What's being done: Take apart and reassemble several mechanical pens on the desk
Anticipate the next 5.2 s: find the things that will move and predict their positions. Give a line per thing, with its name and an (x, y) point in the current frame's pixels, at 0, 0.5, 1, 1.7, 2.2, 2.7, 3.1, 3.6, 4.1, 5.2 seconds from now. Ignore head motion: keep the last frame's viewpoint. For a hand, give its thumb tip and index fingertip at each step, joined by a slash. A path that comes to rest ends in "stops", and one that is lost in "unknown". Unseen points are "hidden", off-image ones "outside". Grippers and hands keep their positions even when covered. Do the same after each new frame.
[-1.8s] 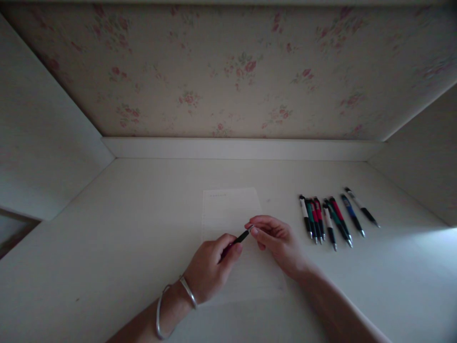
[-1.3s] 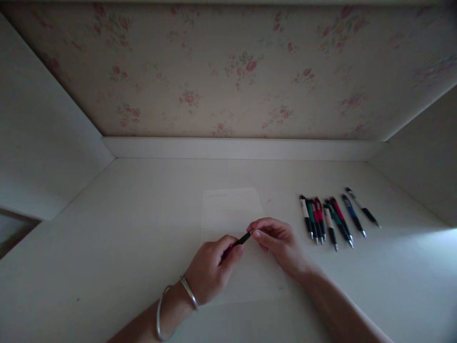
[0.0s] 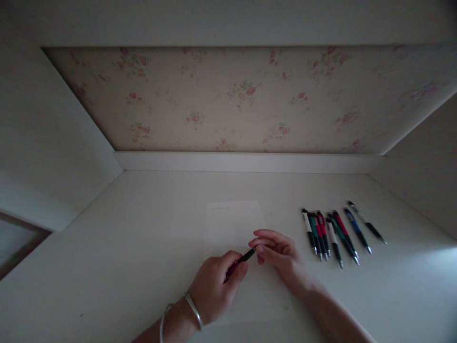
purple pen with black grip: (239, 263) (240, 264) (240, 263) (238, 263) (237, 263) (237, 262) (237, 262) (238, 263) (238, 257) (240, 254)
left hand: (248, 265)/(247, 272) (249, 264)/(247, 274) (248, 264)/(248, 272) (246, 262)/(246, 276) (244, 263)/(241, 279) (243, 262)/(241, 274) (244, 262)/(241, 276) (243, 262)/(242, 276) (242, 256)/(241, 273) (236, 256)/(242, 259)
right hand: (258, 246)/(253, 234) (256, 247)/(252, 235) (258, 247)/(253, 227) (254, 247)/(252, 234) (251, 250)/(253, 240) (252, 249)/(253, 241) (251, 249)/(253, 242) (251, 251)/(252, 238) (250, 243)/(253, 226) (244, 256)/(234, 243)

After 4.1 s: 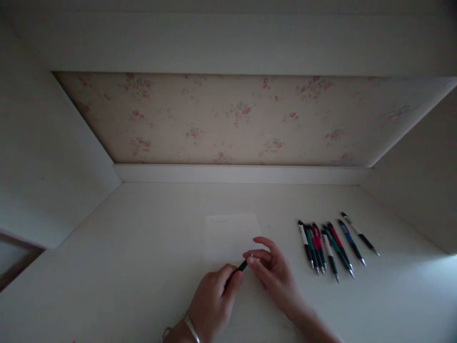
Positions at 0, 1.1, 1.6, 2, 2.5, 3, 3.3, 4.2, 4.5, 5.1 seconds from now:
purple pen with black grip: (236, 272) (238, 270) (267, 234) (246, 215) (245, 212) stops
left hand: (240, 272)/(240, 289) (235, 273)/(241, 274) (230, 263)/(237, 259) (243, 270)/(246, 277) (248, 277)/(250, 282) (249, 278)/(250, 283) (249, 279)/(250, 285) (249, 281)/(250, 287) stops
right hand: (248, 258)/(251, 239) (243, 272)/(232, 258) (246, 216)/(246, 228) (233, 210)/(231, 212) (236, 212)/(236, 217) stops

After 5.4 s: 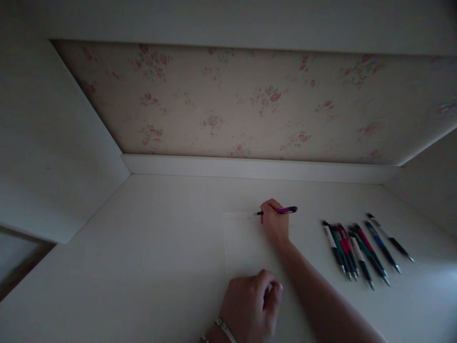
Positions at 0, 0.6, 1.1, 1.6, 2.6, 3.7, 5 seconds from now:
purple pen with black grip: (278, 212) (295, 245) (312, 235) (320, 237) (324, 246) stops
bunch of colored pens: (358, 250) (358, 250) (358, 250) (358, 250) (358, 250) (345, 253) (195, 205)
right hand: (263, 206)/(262, 210) (302, 244)/(296, 232) (315, 258)/(302, 253) (336, 273)/(308, 244) (298, 290)/(287, 304) (338, 245)/(334, 235) (187, 196)/(193, 188)

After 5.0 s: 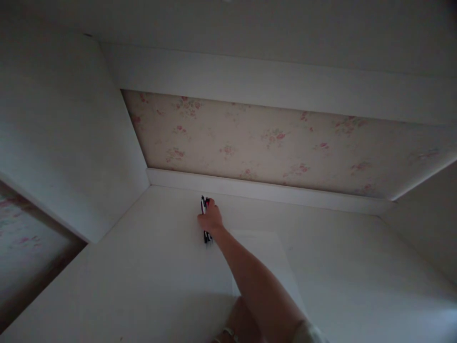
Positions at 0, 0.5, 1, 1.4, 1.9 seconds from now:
purple pen with black grip: (322, 271) (322, 271) (322, 271) (251, 239) (189, 211)

